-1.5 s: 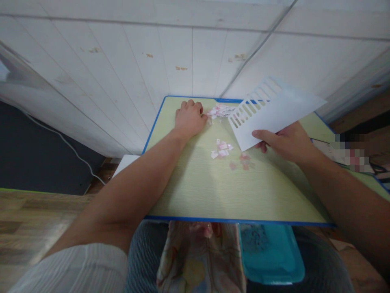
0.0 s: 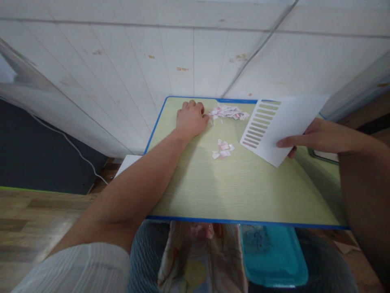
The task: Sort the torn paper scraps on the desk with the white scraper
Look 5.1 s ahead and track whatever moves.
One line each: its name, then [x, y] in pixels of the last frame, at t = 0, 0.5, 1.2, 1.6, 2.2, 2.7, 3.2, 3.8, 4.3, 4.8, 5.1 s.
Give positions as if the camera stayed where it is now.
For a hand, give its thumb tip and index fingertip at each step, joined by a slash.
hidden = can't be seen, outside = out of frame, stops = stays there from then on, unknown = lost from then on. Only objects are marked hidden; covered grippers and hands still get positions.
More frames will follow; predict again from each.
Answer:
white slotted plastic scraper: [279, 127] [271, 110] [276, 109] [266, 118] [280, 108] [282, 106] [267, 118] [264, 116] [264, 115] [272, 108] [262, 115]
right hand: [273, 146]/[276, 141] [242, 132]/[250, 145] [250, 133]/[260, 146] [246, 141]/[259, 151] [255, 130]/[267, 137] [255, 127]/[268, 134] [250, 138]/[262, 148] [246, 142]/[257, 151] [239, 137]/[254, 148] [243, 130]/[252, 142] [238, 138]/[251, 151]

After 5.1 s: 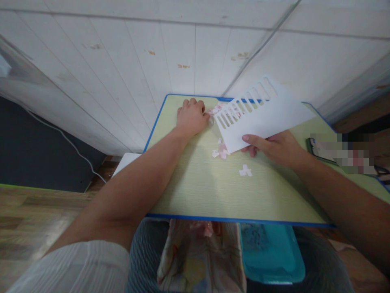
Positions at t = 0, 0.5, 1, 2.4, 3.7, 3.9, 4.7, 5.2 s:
white slotted plastic scraper: [263, 115] [276, 113] [268, 121] [255, 125] [256, 124] [254, 126] [262, 122] [255, 123]
right hand: [239, 137]/[252, 151] [251, 137]/[263, 146] [252, 145]/[264, 152] [237, 148]/[249, 155] [235, 151]/[247, 156] [234, 153]/[247, 159] [240, 149]/[255, 157] [234, 150]/[248, 160]

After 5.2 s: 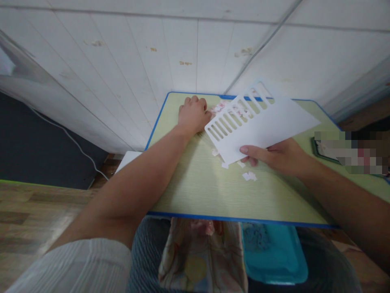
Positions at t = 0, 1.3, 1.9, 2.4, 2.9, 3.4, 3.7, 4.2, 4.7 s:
white slotted plastic scraper: [258, 121] [268, 112] [276, 108] [277, 105] [272, 111] [270, 114] [270, 113] [262, 135] [269, 126]
right hand: [237, 149]/[250, 158] [238, 134]/[251, 146] [250, 137]/[263, 147] [248, 131]/[261, 141] [244, 136]/[257, 144] [246, 138]/[259, 146] [245, 136]/[257, 145] [255, 156]/[264, 159] [256, 153]/[268, 155]

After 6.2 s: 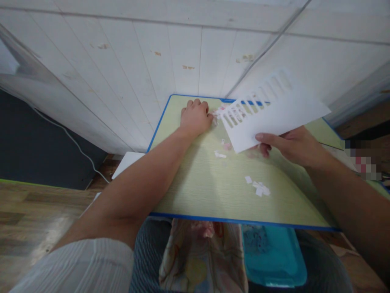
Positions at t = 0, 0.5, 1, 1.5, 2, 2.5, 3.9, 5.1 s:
white slotted plastic scraper: [272, 111] [267, 112] [259, 117] [259, 118] [266, 113] [262, 116] [273, 111] [273, 111]
left hand: [208, 115]/[209, 112] [209, 115]/[209, 112] [209, 115]/[209, 112] [211, 115]/[209, 112] [209, 115]/[209, 112] [210, 115]/[208, 112] [228, 132]/[222, 119] [228, 145]/[225, 124]
right hand: [252, 138]/[263, 150] [242, 135]/[254, 151] [238, 140]/[250, 154] [238, 141]/[247, 155] [242, 138]/[255, 154] [239, 141]/[253, 154] [246, 131]/[254, 140] [245, 131]/[252, 140]

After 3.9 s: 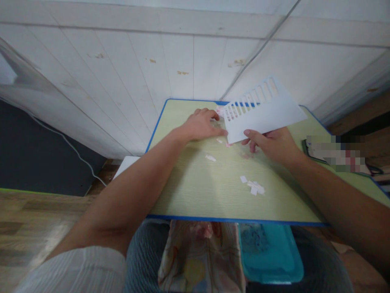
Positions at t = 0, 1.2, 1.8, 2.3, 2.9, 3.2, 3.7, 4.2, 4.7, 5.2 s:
white slotted plastic scraper: [264, 112] [264, 113] [261, 114] [259, 115] [256, 115] [257, 116] [258, 115] [255, 116] [254, 115] [258, 116]
left hand: [223, 133]/[218, 121] [224, 146]/[220, 126] [223, 146]/[219, 124] [223, 146]/[219, 121] [222, 147]/[218, 119] [221, 147]/[219, 119] [221, 145]/[218, 120] [221, 146]/[219, 118] [220, 145]/[216, 119] [216, 121]/[214, 125]
right hand: [239, 132]/[248, 141] [239, 133]/[246, 141] [237, 135]/[244, 143] [236, 136]/[242, 147] [237, 138]/[249, 152] [238, 138]/[250, 152] [237, 137]/[250, 152] [236, 138]/[241, 149] [236, 137]/[249, 151] [241, 139]/[249, 148]

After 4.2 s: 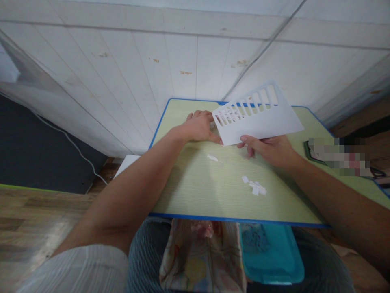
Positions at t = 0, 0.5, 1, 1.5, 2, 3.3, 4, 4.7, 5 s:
white slotted plastic scraper: [258, 116] [257, 115] [260, 116] [268, 110] [240, 106] [354, 169] [303, 150] [256, 139] [246, 136]
left hand: [222, 145]/[221, 118] [221, 145]/[218, 119] [218, 121]/[216, 125] [206, 113]/[205, 111] [205, 114]/[204, 116] [186, 156]/[181, 143] [188, 157]/[184, 143] [191, 159]/[187, 147] [190, 159]/[187, 148]
right hand: [238, 138]/[243, 149] [238, 137]/[251, 151] [244, 139]/[251, 148] [249, 134]/[255, 143] [224, 126]/[229, 133] [319, 163]/[318, 168] [278, 155]/[279, 151] [234, 151]/[228, 155] [227, 150]/[226, 150]

